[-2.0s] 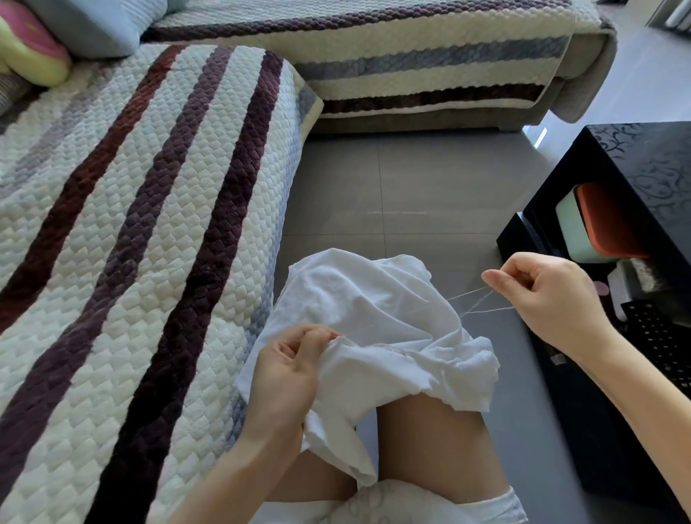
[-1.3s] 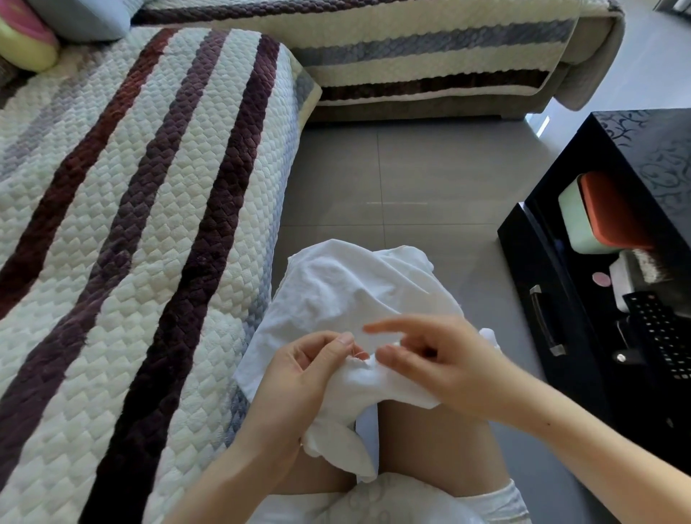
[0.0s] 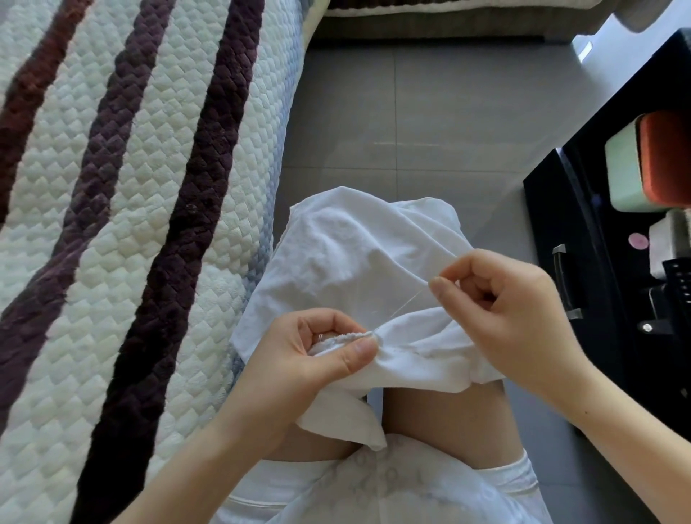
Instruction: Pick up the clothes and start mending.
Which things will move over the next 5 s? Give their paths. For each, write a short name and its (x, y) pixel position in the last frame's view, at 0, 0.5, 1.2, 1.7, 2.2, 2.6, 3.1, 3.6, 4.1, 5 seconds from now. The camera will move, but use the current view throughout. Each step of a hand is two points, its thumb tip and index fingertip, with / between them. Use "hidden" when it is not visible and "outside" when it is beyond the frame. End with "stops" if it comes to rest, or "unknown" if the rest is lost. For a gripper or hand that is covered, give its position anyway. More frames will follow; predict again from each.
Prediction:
white garment: (365, 292) (377, 293) (388, 326) (379, 316) (382, 315) (387, 303) (383, 305) (376, 311) (376, 309) (372, 299)
sewing needle with white thread: (434, 283) (531, 253) (681, 216) (446, 363) (405, 344) (401, 336) (427, 304) (388, 343) stops
left hand: (378, 349)/(375, 353) (382, 315)/(364, 329) (399, 370)/(394, 370) (388, 369)/(393, 365) (402, 387)/(371, 327) (404, 358)/(400, 343) (388, 354)/(378, 357) (378, 372)/(382, 368) (389, 360)/(388, 370) (396, 344)/(404, 354)
right hand: (435, 281)/(446, 298) (466, 245)/(515, 296) (638, 192)/(656, 227) (404, 349)/(387, 328) (398, 351)/(389, 358) (388, 339)/(393, 363) (429, 300)/(410, 305) (403, 330)/(385, 336) (399, 336)/(389, 355) (400, 330)/(389, 323)

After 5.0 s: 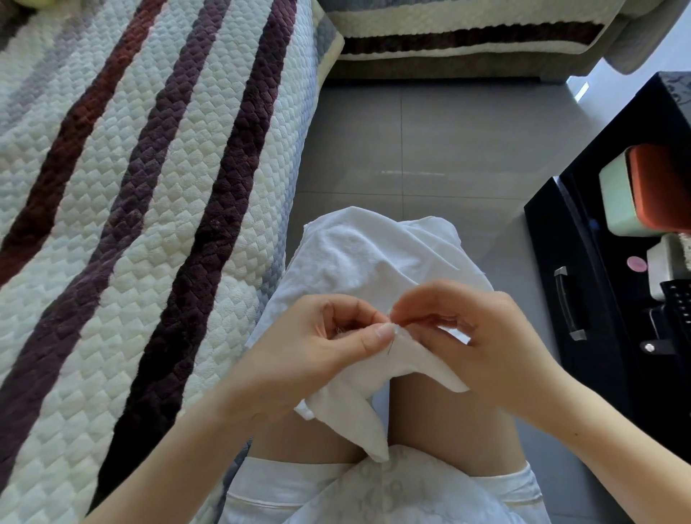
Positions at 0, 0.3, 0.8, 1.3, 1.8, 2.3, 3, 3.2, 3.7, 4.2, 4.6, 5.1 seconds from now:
white garment: (378, 294) (383, 297) (385, 309) (381, 307) (382, 309) (381, 310) (384, 311) (384, 310) (385, 315) (382, 315) (380, 306) (384, 302)
sewing needle with white thread: (392, 336) (392, 330) (551, 322) (456, 316) (409, 338) (519, 215) (454, 308) (431, 315) (403, 212) (396, 227) (392, 329) (400, 338)
left hand: (399, 330)/(405, 340) (399, 330)/(410, 337) (388, 344)/(391, 352) (392, 363)/(394, 369) (393, 362)/(398, 362) (381, 349)/(387, 353) (379, 344)/(385, 350) (380, 343)/(386, 349) (393, 351)/(394, 349) (393, 352)/(393, 362) (388, 345)/(393, 352) (390, 342)/(396, 348)
right hand: (402, 324)/(393, 317) (400, 321)/(387, 321) (584, 312)/(554, 312) (462, 317)/(469, 332) (412, 330)/(418, 338) (527, 213)/(498, 222) (416, 325)/(393, 307) (412, 328)/(422, 340) (380, 218)/(390, 238) (379, 228)/(382, 221) (406, 322)/(404, 335) (412, 327)/(410, 340)

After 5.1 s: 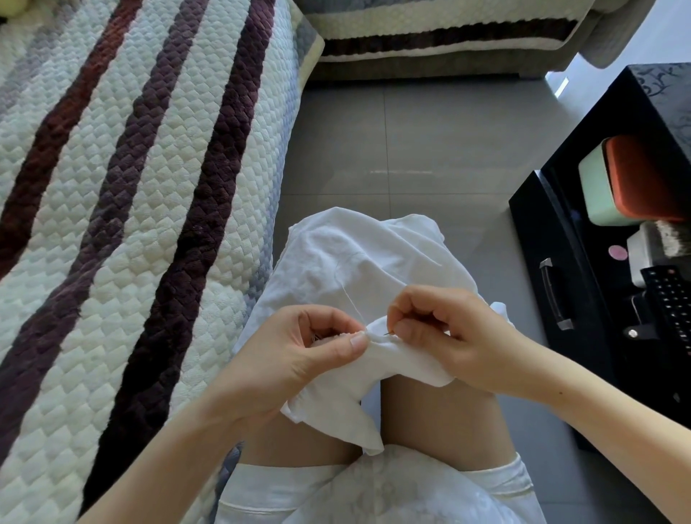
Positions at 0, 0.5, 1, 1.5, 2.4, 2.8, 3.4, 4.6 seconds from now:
sewing needle with white thread: (382, 335) (386, 344) (398, 339) (402, 341) (397, 343) (390, 344) (386, 347) (392, 341)
left hand: (371, 339)/(377, 345) (379, 356)/(386, 354) (380, 356)/(385, 354) (376, 351)/(381, 350) (375, 344)/(374, 344) (380, 351)/(381, 353) (380, 359)/(386, 361) (385, 330)/(389, 333)
right hand: (394, 324)/(392, 337) (393, 332)/(397, 344) (414, 305)/(412, 320) (417, 314)/(416, 327) (415, 310)/(414, 328) (399, 325)/(392, 337) (390, 338)/(395, 350) (409, 323)/(395, 333)

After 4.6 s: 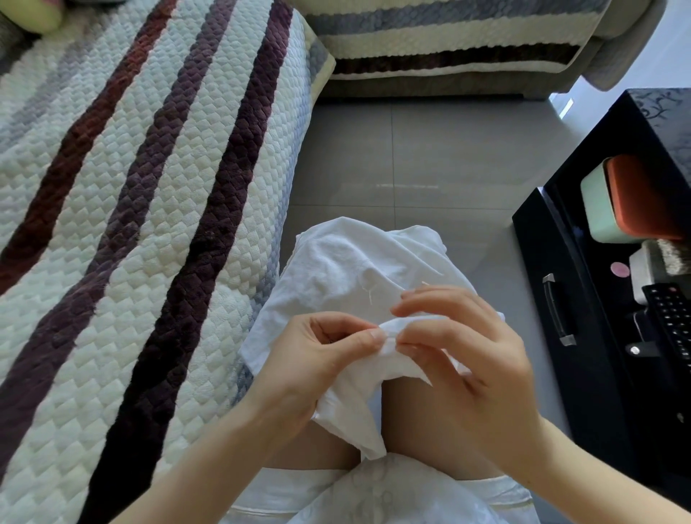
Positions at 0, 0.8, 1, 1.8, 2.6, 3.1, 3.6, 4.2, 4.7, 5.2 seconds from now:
sewing needle with white thread: (393, 340) (384, 309) (371, 319) (381, 316) (410, 266) (480, 204) (444, 284) (451, 291) (478, 179) (483, 158)
left hand: (387, 332)/(391, 335) (357, 307)/(364, 314) (353, 304)/(360, 309) (350, 298)/(355, 304) (357, 299)/(362, 309) (362, 310)/(367, 325) (361, 309)/(364, 324) (361, 306)/(364, 322) (381, 311)/(371, 337) (383, 350)/(380, 374)
right hand: (410, 323)/(396, 333) (399, 309)/(395, 325) (391, 319)/(387, 333) (391, 317)/(391, 334) (406, 271)/(402, 285) (475, 214)/(464, 221) (412, 298)/(393, 285) (418, 305)/(426, 325) (453, 199)/(453, 211) (454, 180)/(457, 186)

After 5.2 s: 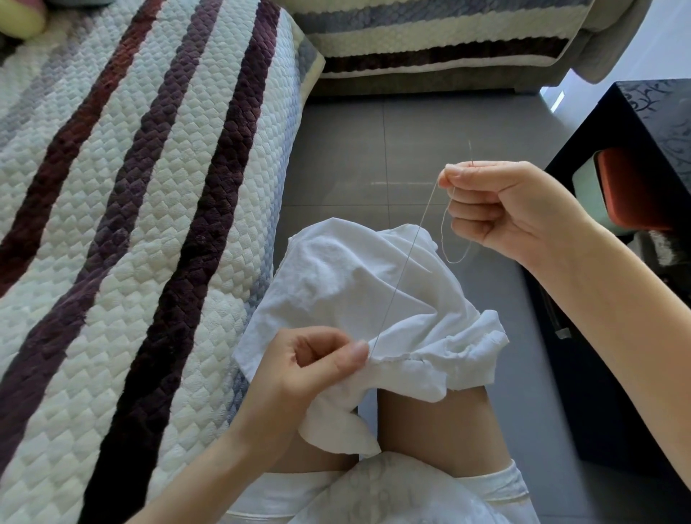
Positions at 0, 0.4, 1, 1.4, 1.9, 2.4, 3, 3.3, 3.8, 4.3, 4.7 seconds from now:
sewing needle with white thread: (471, 157) (433, 239) (377, 340) (380, 342) (376, 339) (380, 336) (377, 330) (423, 304) (475, 232) (371, 300) (368, 308)
left hand: (373, 354)/(372, 378) (381, 379)/(378, 376) (374, 358)/(371, 357) (374, 355)/(376, 360) (376, 348)/(380, 351) (382, 335)/(379, 340) (381, 327)/(391, 333) (375, 325)/(378, 326) (387, 297)/(382, 304) (367, 300)/(379, 308) (356, 297)/(368, 311)
right hand: (443, 179)/(446, 185) (396, 235)/(408, 212) (388, 318)/(383, 329) (384, 329)/(384, 341) (377, 338)/(376, 344) (381, 335)/(374, 336) (380, 315)/(376, 319) (427, 290)/(423, 292) (474, 229)/(455, 235) (379, 287)/(374, 298) (377, 297)/(376, 312)

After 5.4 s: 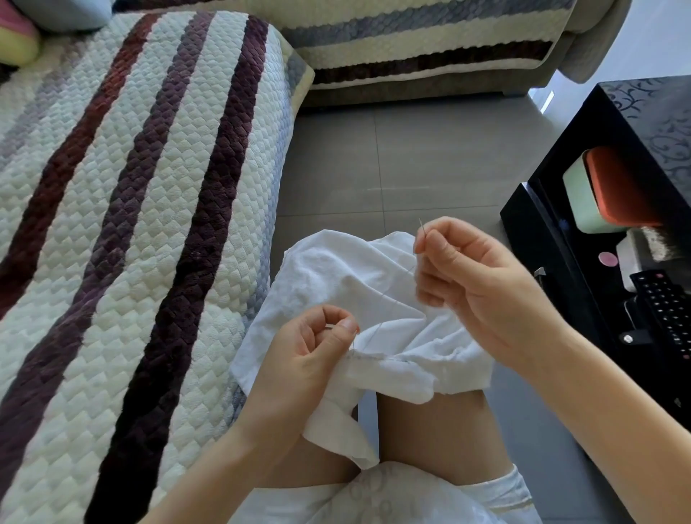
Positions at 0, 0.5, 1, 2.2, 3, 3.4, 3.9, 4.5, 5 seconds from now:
sewing needle with white thread: (421, 229) (486, 177) (408, 313) (411, 254) (376, 347) (376, 349) (371, 349) (379, 341) (385, 317)
left hand: (359, 319)/(366, 333) (352, 326)/(358, 335) (360, 310)/(359, 328) (377, 382)/(374, 370) (367, 366)/(368, 358) (367, 364)/(371, 359) (364, 364)/(371, 361) (369, 358)/(375, 364) (388, 331)/(385, 331)
right hand: (421, 234)/(418, 258) (483, 179)/(469, 185) (388, 326)/(387, 337) (380, 255)/(385, 235) (383, 337)/(383, 346) (381, 343)/(378, 350) (380, 343)/(379, 355) (393, 325)/(382, 334) (390, 337)/(371, 323)

